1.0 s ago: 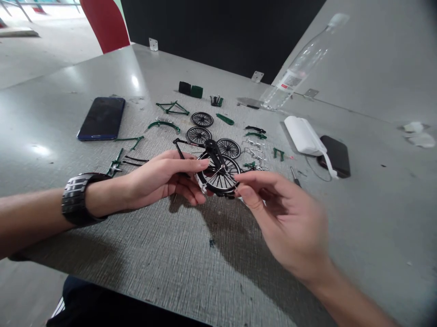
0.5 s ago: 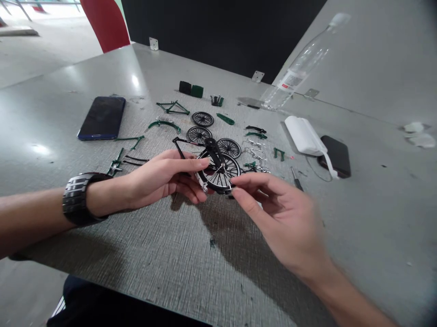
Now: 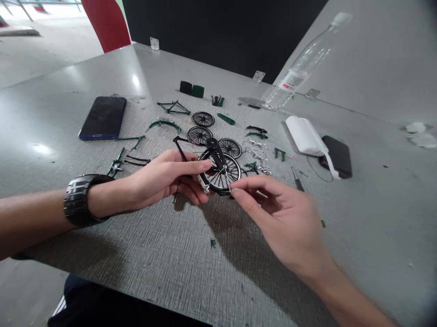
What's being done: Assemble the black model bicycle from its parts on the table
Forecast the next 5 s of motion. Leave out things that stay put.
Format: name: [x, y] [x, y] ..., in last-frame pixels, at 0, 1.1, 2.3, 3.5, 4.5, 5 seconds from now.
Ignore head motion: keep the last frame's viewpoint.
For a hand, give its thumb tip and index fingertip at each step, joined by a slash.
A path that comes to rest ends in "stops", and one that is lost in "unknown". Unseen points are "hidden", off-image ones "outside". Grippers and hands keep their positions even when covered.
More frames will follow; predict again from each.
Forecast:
black model bicycle: [214, 166] [218, 172] [223, 160] [228, 172] [227, 174] [228, 185]
left hand: [212, 163]/[209, 179] [215, 165]/[215, 189] [217, 176]/[221, 169] [217, 199]/[226, 180] [217, 199]/[222, 168] [211, 202]/[237, 168]
right hand: [233, 191]/[231, 190] [246, 203]/[231, 188] [247, 187]/[258, 167] [266, 204]/[281, 188] [268, 195]/[286, 180] [269, 193]/[284, 186]

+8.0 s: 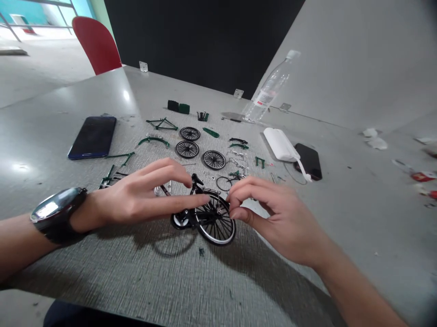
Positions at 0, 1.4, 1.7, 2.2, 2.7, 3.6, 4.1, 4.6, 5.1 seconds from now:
black model bicycle: [201, 214] [198, 197] [198, 196] [202, 187] [180, 203] [81, 251] [94, 230] [142, 206] [151, 209]
left hand: [181, 202]/[205, 197] [175, 183]/[203, 184] [178, 185]/[202, 184] [196, 208]/[206, 183] [162, 222]/[191, 197] [53, 213]/[143, 226] unknown
right hand: [229, 209]/[233, 214] [238, 197]/[238, 187] [235, 197]/[239, 192] [239, 209]/[248, 189] [198, 213]/[187, 204] unknown

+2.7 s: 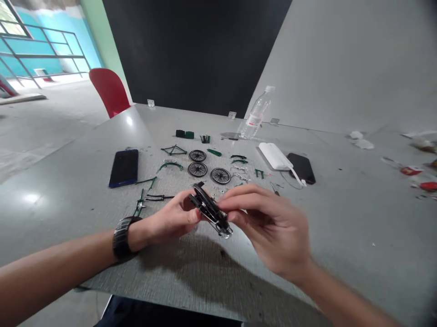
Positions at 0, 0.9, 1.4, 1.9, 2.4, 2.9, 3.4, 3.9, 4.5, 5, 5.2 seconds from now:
black model bicycle: [210, 211] [166, 240] [170, 229] [189, 215] [191, 218] [192, 218] [190, 216] [192, 216] [191, 214] [192, 196] [193, 193]
left hand: [203, 223]/[212, 208] [159, 219]/[188, 229] [160, 208]/[187, 214] [193, 244]/[205, 180] [195, 207]/[213, 183] [184, 196]/[207, 177] [182, 194]/[206, 175] [192, 208]/[211, 185] [198, 222]/[214, 186] [201, 204]/[202, 166] [191, 198]/[195, 161]
right hand: [223, 215]/[219, 209] [180, 234]/[170, 254] [182, 230]/[172, 241] [203, 206]/[198, 212] [205, 212]/[197, 212] [202, 212]/[195, 211] [202, 211]/[196, 212] [204, 214]/[198, 215] [201, 210]/[204, 206] [209, 204]/[202, 190] [199, 204]/[197, 188]

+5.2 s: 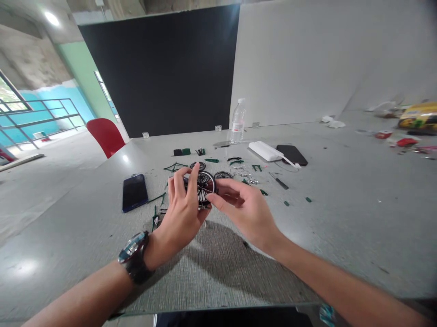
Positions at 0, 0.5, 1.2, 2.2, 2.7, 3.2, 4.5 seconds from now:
black model bicycle: [203, 191] [212, 198] [209, 195] [210, 198] [209, 195] [212, 196] [215, 178]
left hand: [202, 199]/[198, 164] [211, 182]/[217, 173] [206, 181]/[212, 174] [205, 187]/[206, 179] [204, 189]/[210, 180] [219, 185]/[216, 177] [201, 169]/[206, 173]
right hand: [211, 194]/[206, 183] [216, 177]/[221, 175] [214, 184]/[212, 187] [213, 185]/[219, 196] [215, 185]/[214, 174] [210, 173]/[210, 174] [231, 166]/[223, 167]

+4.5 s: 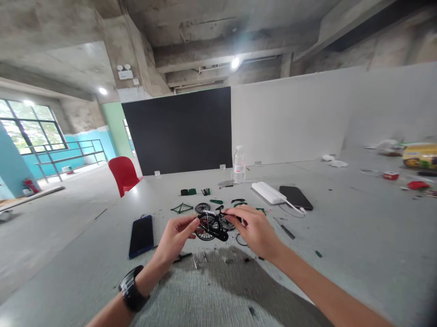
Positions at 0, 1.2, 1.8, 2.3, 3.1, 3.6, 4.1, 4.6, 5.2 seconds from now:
black model bicycle: [214, 226] [193, 220] [198, 222] [201, 225] [205, 226] [205, 226] [204, 227] [206, 229] [208, 233]
left hand: [201, 219]/[206, 220] [191, 219]/[191, 222] [196, 226]/[195, 224] [198, 230]/[195, 225] [205, 233]/[201, 233] [201, 228]/[201, 230] [200, 228]/[201, 232] [202, 228]/[202, 233] [207, 234]/[200, 238]
right hand: [228, 215]/[222, 214] [231, 212]/[225, 209] [251, 231]/[251, 235] [250, 236]/[250, 232] [224, 235]/[217, 234] [227, 239]/[215, 235] [223, 241]/[209, 231] [219, 243]/[211, 238] [216, 243]/[214, 243]

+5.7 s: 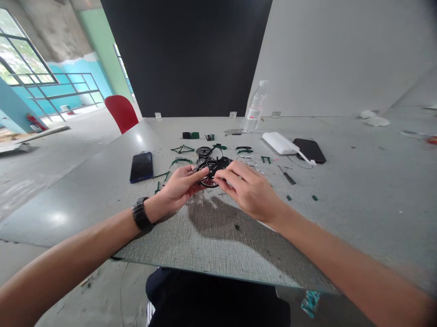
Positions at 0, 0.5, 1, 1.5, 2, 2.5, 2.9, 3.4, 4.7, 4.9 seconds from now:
black model bicycle: [212, 169] [212, 166] [211, 167] [210, 165] [212, 167] [205, 163] [205, 163] [203, 161] stops
small dark-handled screwdriver: [288, 177] [288, 177] [288, 177] [288, 177] [288, 177] [291, 178] [292, 178] [291, 157] [216, 181] [214, 183]
right hand: [219, 179]/[217, 179] [218, 178]/[216, 179] [219, 177]/[216, 179] [214, 176]/[221, 166] [216, 178]/[227, 162] [245, 154]/[245, 153] [285, 169]/[290, 168] [278, 158]/[282, 151] [218, 181]/[215, 181] [217, 183]/[213, 181]

